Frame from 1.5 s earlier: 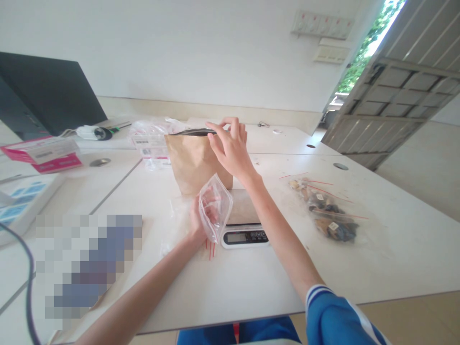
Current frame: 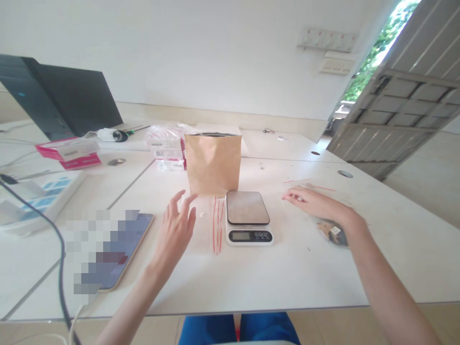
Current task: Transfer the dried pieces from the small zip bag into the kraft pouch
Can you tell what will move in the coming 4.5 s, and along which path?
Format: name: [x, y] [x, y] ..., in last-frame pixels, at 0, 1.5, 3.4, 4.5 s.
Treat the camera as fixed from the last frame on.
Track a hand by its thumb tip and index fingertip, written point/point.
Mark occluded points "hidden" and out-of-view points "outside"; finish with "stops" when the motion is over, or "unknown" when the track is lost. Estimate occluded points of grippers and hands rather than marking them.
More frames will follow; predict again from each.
clear zip bag with red seal: [336, 235] [346, 235] hidden [216, 207]
left hand: [195, 209]/[196, 196] [214, 260]/[212, 272] [244, 258]/[251, 266] [207, 188]/[207, 208]
right hand: [287, 196]/[285, 203] [328, 209]/[327, 216] unknown

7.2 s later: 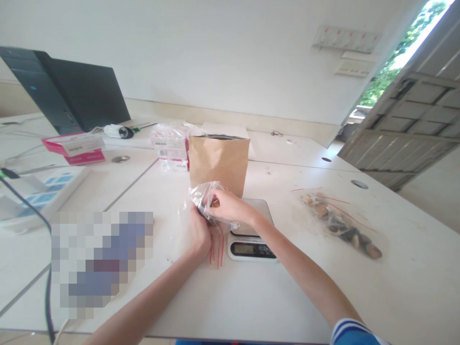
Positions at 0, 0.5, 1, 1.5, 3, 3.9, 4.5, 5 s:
handful of tan and brown dried pieces: [214, 202] [216, 206] [217, 196] [222, 188] [231, 127] [228, 134] hidden hidden
right hand: [208, 212]/[205, 206] [207, 215]/[212, 214] [210, 206]/[209, 194] [217, 191]/[211, 184] [229, 134]/[223, 125] [211, 132]/[224, 141] [226, 200]/[227, 207] [208, 221]/[211, 216]

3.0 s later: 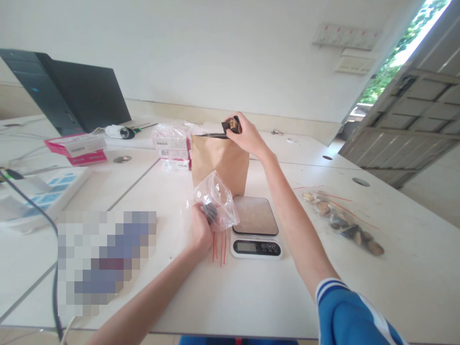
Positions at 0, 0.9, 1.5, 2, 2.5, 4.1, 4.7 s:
clear zip bag with red seal: [214, 203] [214, 204] [214, 204] [213, 206] [214, 201] hidden [223, 199]
bunch of dark dried pieces: [209, 211] [209, 211] [209, 212] [212, 212] [234, 119] hidden hidden
right hand: [230, 132]/[224, 123] [213, 130]/[225, 140] [228, 198]/[229, 205] [210, 219]/[213, 214] [235, 125]/[227, 114] [230, 147]/[227, 131] [216, 176]/[229, 192]

